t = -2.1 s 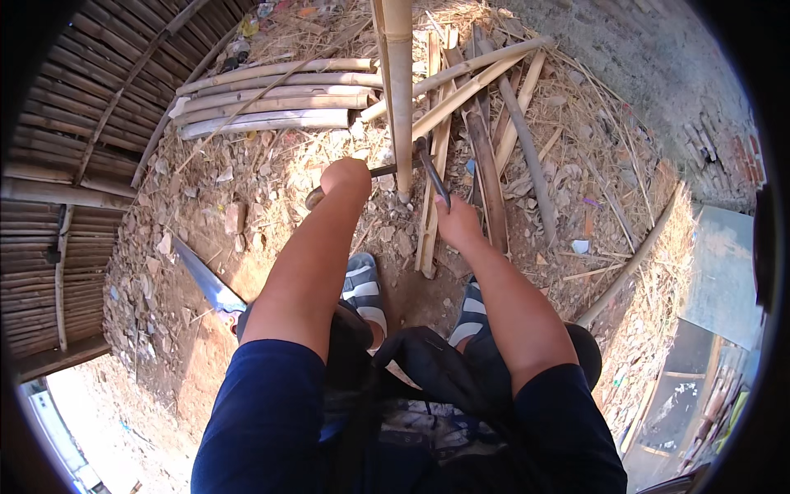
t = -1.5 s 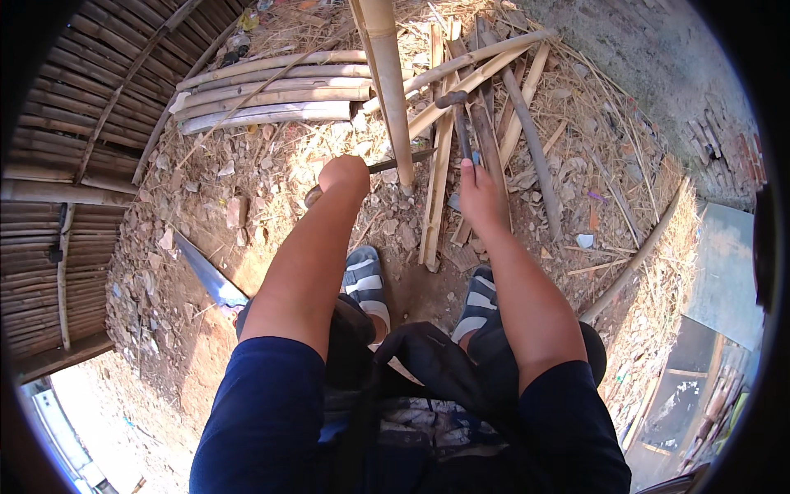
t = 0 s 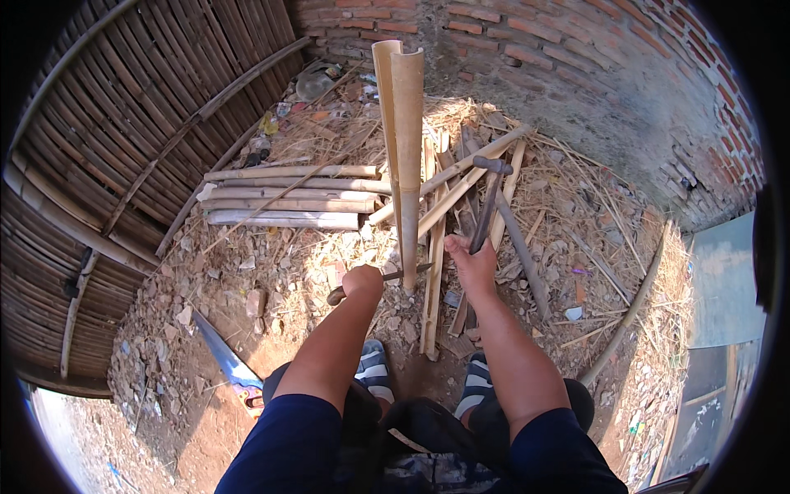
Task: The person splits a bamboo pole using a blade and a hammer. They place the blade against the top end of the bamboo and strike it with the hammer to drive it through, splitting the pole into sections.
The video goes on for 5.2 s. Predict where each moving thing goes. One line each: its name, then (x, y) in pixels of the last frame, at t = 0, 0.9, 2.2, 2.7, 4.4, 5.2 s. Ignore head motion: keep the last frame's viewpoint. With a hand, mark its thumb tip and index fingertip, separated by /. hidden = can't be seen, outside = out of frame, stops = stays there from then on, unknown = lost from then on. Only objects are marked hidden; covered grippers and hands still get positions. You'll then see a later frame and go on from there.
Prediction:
metal hammer with dark handle: (488, 201) (513, 185) (517, 195) (516, 186) (510, 194) (472, 139)
machete blade with wooden handle: (388, 277) (427, 334) (427, 334) (427, 334) (427, 334) (394, 282)
partly split bamboo pole: (404, 154) (457, 218) (462, 229) (460, 218) (459, 223) (425, 168)
left hand: (373, 282)/(372, 283) outside outside outside unknown
right hand: (447, 236)/(461, 235) (430, 260)/(458, 233) (436, 265)/(458, 238) (438, 259)/(468, 231) (434, 267)/(460, 242) (400, 201)/(433, 193)

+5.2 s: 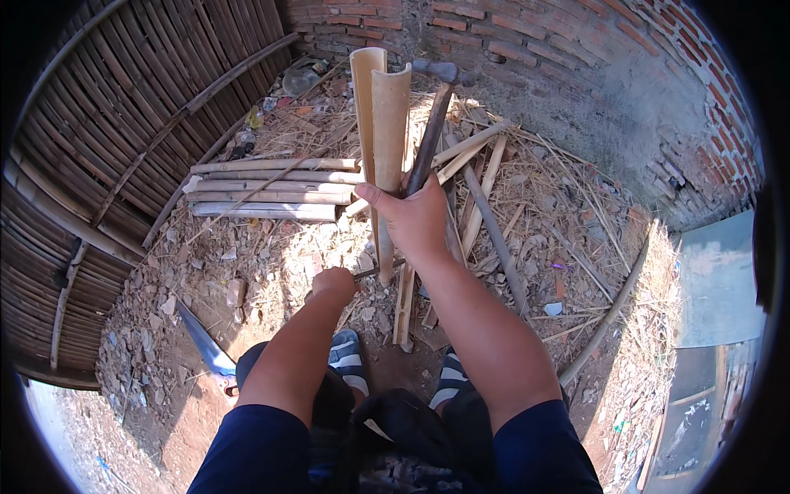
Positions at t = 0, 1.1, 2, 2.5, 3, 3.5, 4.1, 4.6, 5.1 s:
metal hammer with dark handle: (431, 130) (440, 232) (408, 249) (416, 244) (401, 246) (379, 275) (380, 284) (394, 278) (396, 266)
machete blade with wooden handle: (364, 274) (352, 263) (356, 260) (354, 261) (358, 265) (358, 267) (366, 278) (369, 274) (363, 272)
partly split bamboo pole: (384, 158) (351, 164) (368, 150) (369, 162) (383, 158) (383, 161) (436, 160) (437, 157) (404, 169)
left hand: (359, 290)/(343, 286) (331, 273)/(331, 272) (342, 273)/(342, 267) (334, 273)/(346, 269) (338, 277)/(351, 273) (343, 284)/(345, 281) (355, 286)/(358, 284) (355, 281)/(357, 280) (346, 285)/(351, 282)
right hand: (358, 190)/(394, 183) (428, 263)/(429, 273) (409, 285)/(412, 290) (413, 280)/(414, 289) (400, 280)/(407, 291) (391, 297)/(401, 304) (388, 304)/(400, 314) (399, 302)/(408, 310) (399, 293)/(408, 304)

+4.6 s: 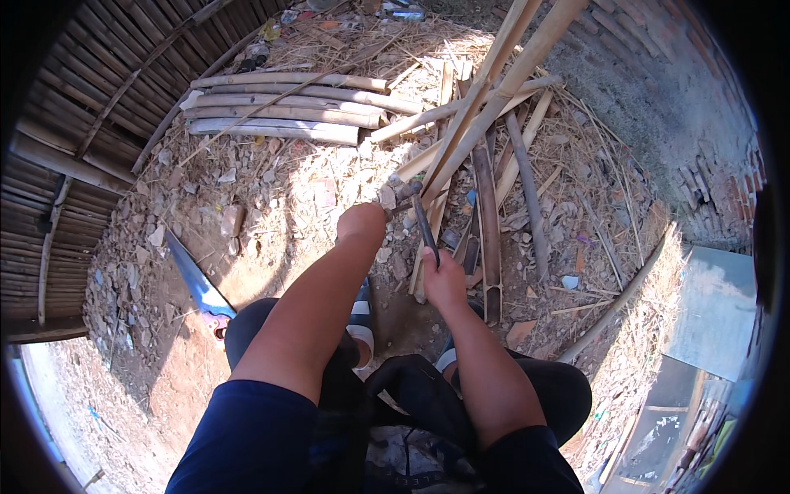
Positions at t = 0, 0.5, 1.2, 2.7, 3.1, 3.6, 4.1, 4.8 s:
metal hammer with dark handle: (422, 221) (429, 207) (417, 228) (413, 232) (410, 235) (419, 229) (409, 228) (449, 196)
partly split bamboo pole: (489, 93) (448, 98) (451, 93) (445, 100) (453, 99) stops
right hand: (427, 250)/(434, 259) (431, 240)/(436, 253) (424, 254)/(435, 261) (421, 258)/(429, 266) (420, 257)/(429, 263) (429, 252)/(436, 261) (420, 256)/(431, 264) (440, 234)/(443, 241)

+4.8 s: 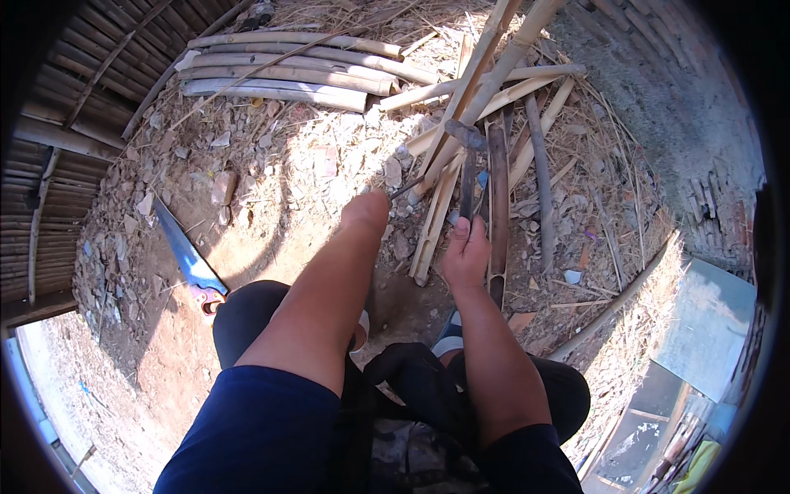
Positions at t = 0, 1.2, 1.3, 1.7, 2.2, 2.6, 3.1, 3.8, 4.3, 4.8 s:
metal hammer with dark handle: (468, 179) (433, 220) (456, 221) (502, 162) (451, 201) (449, 197) (451, 197) (478, 161) (482, 177) (475, 166)
machete blade with wooden handle: (397, 193) (397, 194) (397, 192) (380, 190) stops
partly split bamboo pole: (484, 80) (481, 80) (487, 81) (455, 80) (479, 86) (447, 83) (450, 83) stops
left hand: (378, 209)/(375, 204) (384, 209)/(377, 207) (386, 208)/(377, 206) (365, 201)/(355, 200) (360, 202)/(355, 202) stops
right hand: (455, 219)/(456, 227) (443, 248)/(448, 255) (457, 249)/(458, 257) (496, 196)/(490, 212) (454, 221)/(459, 235) (457, 215)/(462, 230) (457, 219)/(463, 231) (470, 200)/(468, 212) (473, 208)/(472, 220) (466, 203)/(465, 215)

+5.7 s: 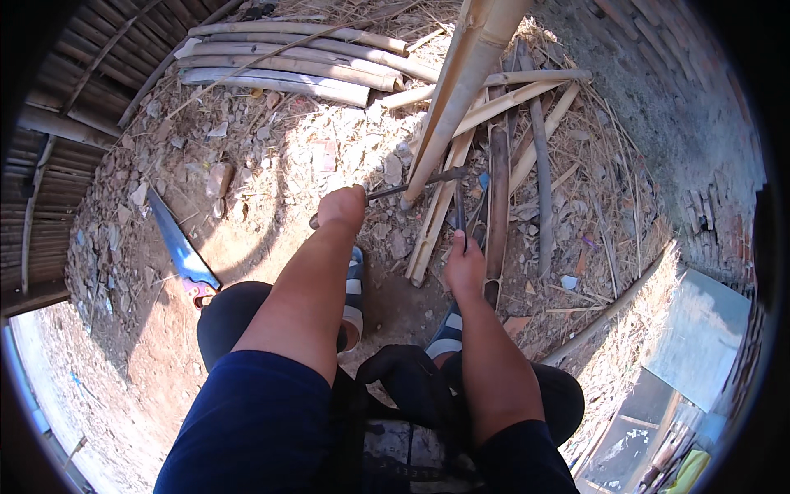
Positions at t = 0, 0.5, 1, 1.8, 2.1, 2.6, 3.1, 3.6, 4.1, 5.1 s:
metal hammer with dark handle: (459, 204) (452, 189) (451, 193) (466, 186) (471, 177) (459, 176) (470, 182) (464, 183) (457, 185) (454, 192)
partly split bamboo pole: (458, 80) (453, 80) (452, 82) (449, 81) (440, 81) (444, 83) (441, 84) (432, 82) (429, 84) (421, 86)
right hand: (459, 230)/(459, 241) (455, 217)/(458, 229) (454, 224)/(454, 236) (459, 219)/(460, 227) (465, 210)/(466, 219) (458, 211)/(455, 223) (464, 213)/(464, 225) (459, 215)/(462, 225) (456, 217)/(458, 227) (454, 219)/(457, 231)

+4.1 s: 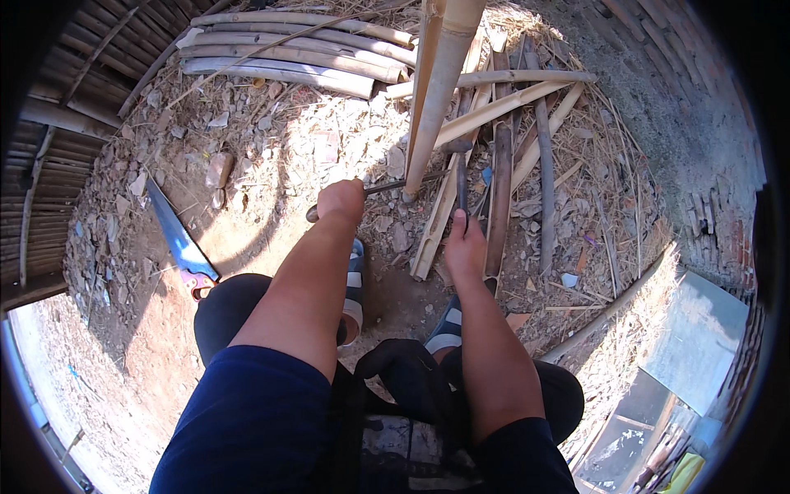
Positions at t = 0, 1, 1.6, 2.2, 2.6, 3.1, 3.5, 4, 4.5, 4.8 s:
metal hammer with dark handle: (462, 179) (459, 186) (473, 168) (439, 183) (439, 185) (465, 160) (452, 197) (428, 168) (406, 217) (431, 158)
machete blade with wooden handle: (375, 189) (376, 189) (375, 188) (374, 181) (361, 184) (359, 182) (365, 174) (373, 178) stops
partly split bamboo pole: (436, 77) (428, 79) (425, 81) (415, 70) (437, 69) (416, 69) (408, 61) (463, 63) (443, 65) (445, 67)
left hand: (353, 199)/(353, 197) (352, 198)/(353, 196) (351, 199)/(352, 195) (352, 192)/(350, 190) (336, 191)/(335, 190) (340, 197)/(334, 191) (347, 198)/(342, 190) (356, 186)/(347, 187) stops
right hand: (461, 211)/(462, 221) (458, 213)/(461, 225) (464, 204)/(463, 215) (438, 213)/(436, 224) (437, 211)/(433, 226) (457, 197)/(449, 210) (451, 235)/(453, 243) (434, 211)/(436, 221) (413, 240)/(424, 253) (430, 205)/(429, 216)

